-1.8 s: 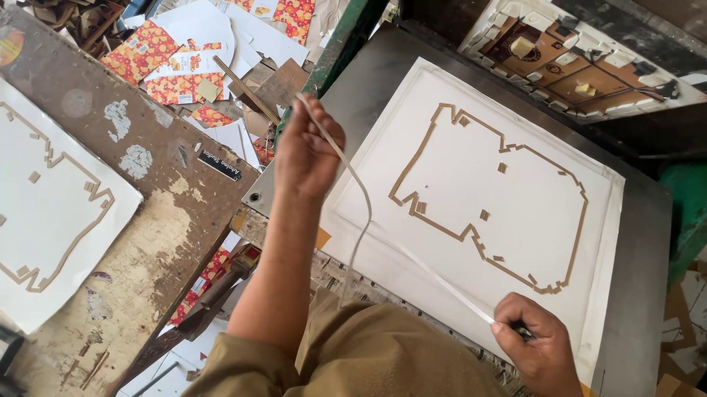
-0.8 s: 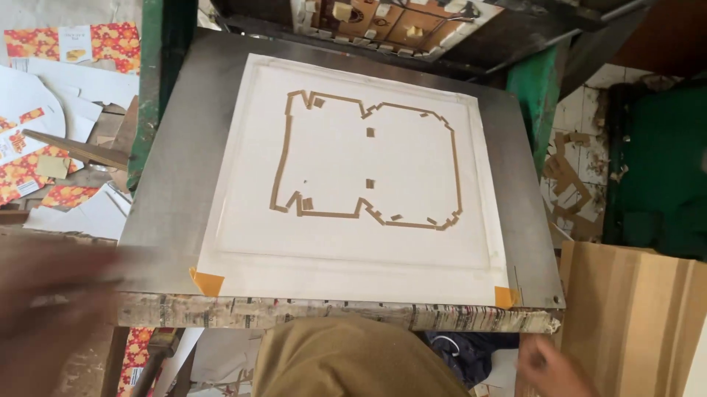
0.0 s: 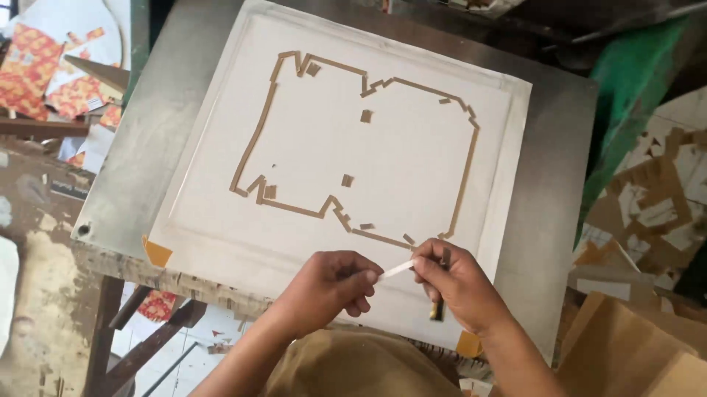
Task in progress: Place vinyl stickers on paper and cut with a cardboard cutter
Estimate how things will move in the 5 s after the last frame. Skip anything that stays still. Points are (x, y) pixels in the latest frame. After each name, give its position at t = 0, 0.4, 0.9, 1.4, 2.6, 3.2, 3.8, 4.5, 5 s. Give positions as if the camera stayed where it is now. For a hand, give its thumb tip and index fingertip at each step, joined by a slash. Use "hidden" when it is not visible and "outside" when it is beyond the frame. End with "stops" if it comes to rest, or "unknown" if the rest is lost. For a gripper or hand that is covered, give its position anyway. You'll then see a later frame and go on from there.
yellow and black utility knife: (437, 300) (439, 307) (448, 291) (438, 255) (402, 248) (439, 130) (455, 136) (470, 119) (450, 108)
long white paper strip with red patterned end: (387, 273) (391, 289) (384, 270) (379, 273) (111, 259) (259, 134) (380, 82) stops
left hand: (377, 276)/(380, 281) (385, 297)/(371, 312) (387, 284)/(372, 235) (367, 277)/(361, 276) (75, 174)/(62, 159) (363, 103)/(363, 108) (374, 77)/(371, 87) (356, 73)/(357, 84) (376, 85)/(377, 92)
right hand: (412, 261)/(414, 271) (402, 278)/(411, 287) (412, 261)/(421, 269) (410, 255)/(419, 265) (390, 219)/(381, 216) (437, 133)/(423, 127) (449, 106)/(437, 100) (402, 99)/(386, 87) (422, 78)/(424, 81)

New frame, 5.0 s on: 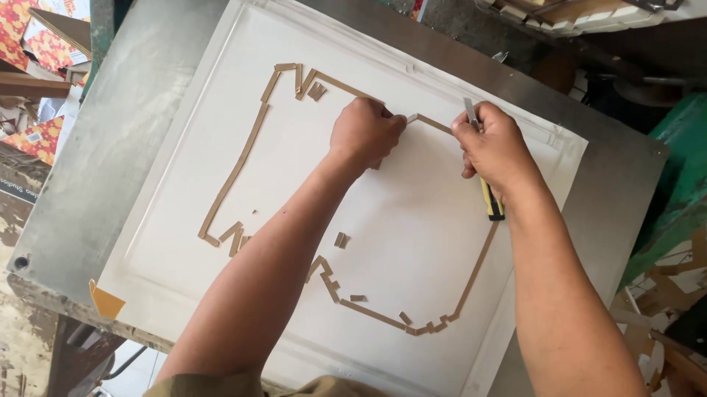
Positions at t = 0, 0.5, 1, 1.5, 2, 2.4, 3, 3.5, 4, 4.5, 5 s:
yellow and black utility knife: (484, 165) (468, 149) (440, 99) (445, 100) (439, 99) (434, 103) (421, 137) (446, 174) (434, 156) (475, 157) (444, 143)
long white paper strip with red patterned end: (407, 120) (407, 120) (405, 120) (352, 182) (404, 121) (366, 142) (309, 173) (260, 200) (233, 217) (258, 197) (263, 189)
left hand: (397, 124)/(397, 130) (395, 125)/(396, 130) (393, 123)/(382, 135) (391, 121)/(388, 133) (392, 125)/(388, 139) (397, 120)/(383, 121) (381, 124)/(381, 117) (398, 141)/(394, 143) (390, 117)/(382, 120) (379, 127)/(368, 137) (372, 127)/(368, 133)
right hand: (456, 123)/(457, 124) (437, 112)/(437, 112) (414, 108)/(440, 115) (422, 103)/(443, 113) (413, 111)/(439, 114) (415, 114)/(440, 109) (431, 140)/(420, 131) (434, 142)/(423, 130) (405, 110)/(413, 124) (453, 101)/(463, 96) (409, 115)/(416, 115)

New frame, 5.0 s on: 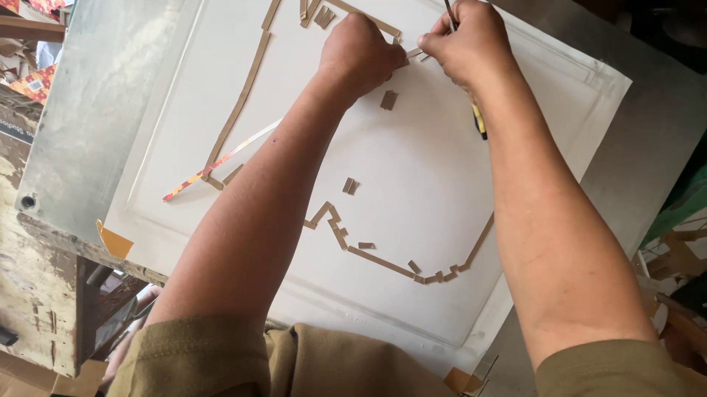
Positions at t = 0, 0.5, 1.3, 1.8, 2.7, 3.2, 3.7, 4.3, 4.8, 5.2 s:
yellow and black utility knife: (468, 77) (457, 90) (442, 166) (437, 101) (446, 87) (431, 37) (424, 41) (409, 97) (410, 155) (426, 118)
long white paper strip with red patterned end: (268, 129) (271, 115) (272, 72) (243, 141) (261, 142) (254, 138) (268, 122) (260, 115) (275, 55) (241, 84)
left hand: (388, 59)/(383, 66) (373, 64)/(378, 54) (388, 71)/(396, 61) (393, 62)/(389, 84) (373, 64)/(358, 65) (382, 62)/(365, 68) (360, 75)/(364, 61) (366, 65)/(376, 81) (372, 70)/(375, 74) (362, 73)/(348, 91)
right hand: (431, 44)/(439, 43) (455, 65)/(444, 30) (435, 89)/(422, 76) (410, 68)/(417, 64) (446, 68)/(428, 37) (405, 61)/(423, 55) (406, 62)/(425, 54) (416, 106)/(412, 91) (403, 101)/(403, 94) (421, 81)/(419, 75)

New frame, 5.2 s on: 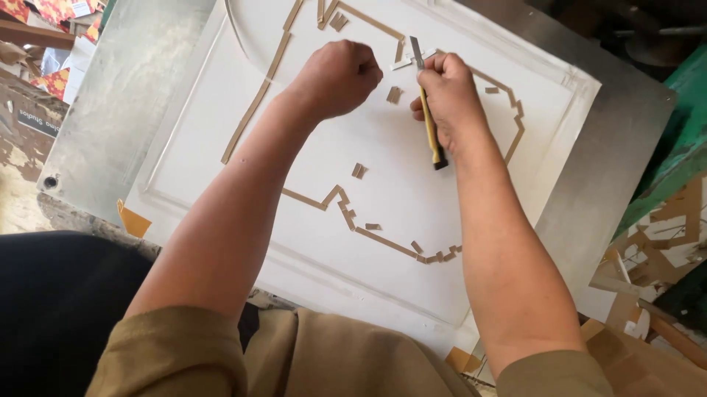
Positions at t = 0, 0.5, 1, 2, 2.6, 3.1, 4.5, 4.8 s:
yellow and black utility knife: (429, 110) (414, 113) (410, 120) (447, 57) (465, 69) (455, 56) (432, 33) (465, 54)
long white paper strip with red patterned end: (265, 75) (267, 81) (265, 98) (360, 100) (334, 125) (330, 123) stops
left hand: (373, 70)/(360, 84) (383, 82)/(378, 93) (376, 84)/(380, 86) (396, 60)/(398, 76) (400, 71)/(406, 78) stops
right hand: (425, 77)/(423, 72) (387, 78)/(393, 74) (384, 84)/(390, 82) (419, 21)/(425, 10) (435, 34)/(438, 26) (423, 33)/(423, 26) (423, 33)/(409, 19) (426, 54)/(409, 43)

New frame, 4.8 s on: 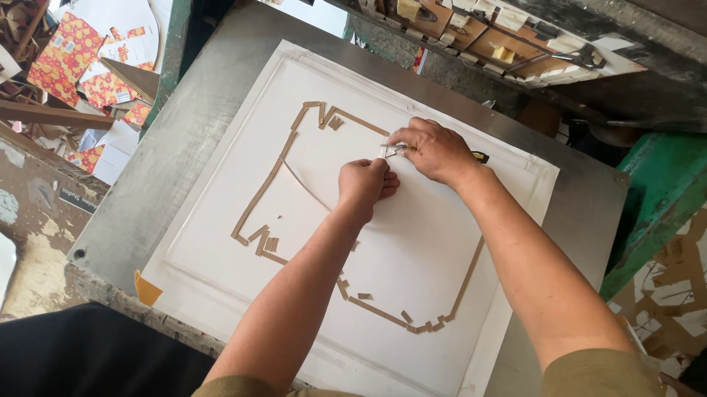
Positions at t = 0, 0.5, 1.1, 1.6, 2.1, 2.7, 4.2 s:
yellow and black utility knife: (436, 151) (436, 151) (436, 145) (394, 128) (398, 119) (426, 272) (368, 370)
long white paper strip with red patterned end: (324, 204) (323, 206) (333, 215) (316, 230) (310, 239) (290, 251) outside
left hand: (384, 166)/(389, 170) (383, 166)/(388, 171) (417, 186)/(411, 193) (399, 223)/(392, 235) (400, 243)/(390, 253) (372, 263)/(372, 262) (173, 373)/(176, 377)
right hand: (404, 150)/(390, 142) (403, 154)/(392, 151) (397, 150)/(394, 153) (381, 145)/(395, 136) (383, 143)/(394, 136) (387, 242)/(389, 236) (360, 377)/(359, 348)

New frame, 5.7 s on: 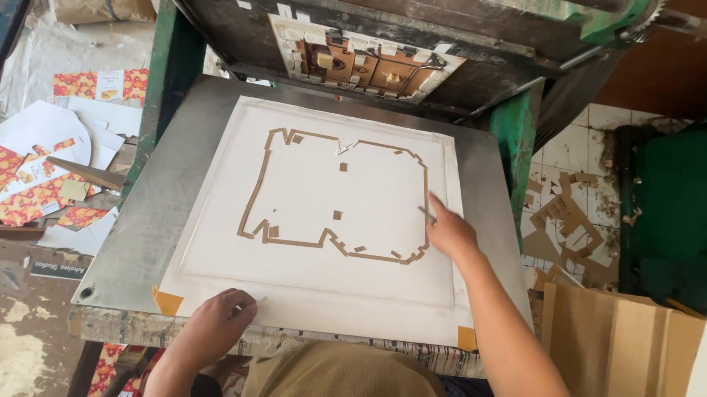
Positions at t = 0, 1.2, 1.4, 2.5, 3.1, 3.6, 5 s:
yellow and black utility knife: (431, 217) (446, 287) (468, 262) (457, 179) (448, 175) (441, 168) (428, 161)
long white paper strip with red patterned end: (252, 303) (389, 297) (400, 296) (426, 238) (421, 240) (421, 237) (420, 233)
left hand: (251, 307)/(251, 318) (414, 264)/(415, 276) (435, 251)/(427, 241) (430, 205)/(431, 208) (428, 204)/(429, 206) (427, 204)/(427, 206) (427, 257)/(428, 264)
right hand: (434, 221)/(429, 195) (421, 266)/(429, 269) (448, 238)/(456, 245) (437, 173)/(434, 171) (432, 170)/(428, 168) (428, 171)/(427, 169) (419, 175)/(423, 171)

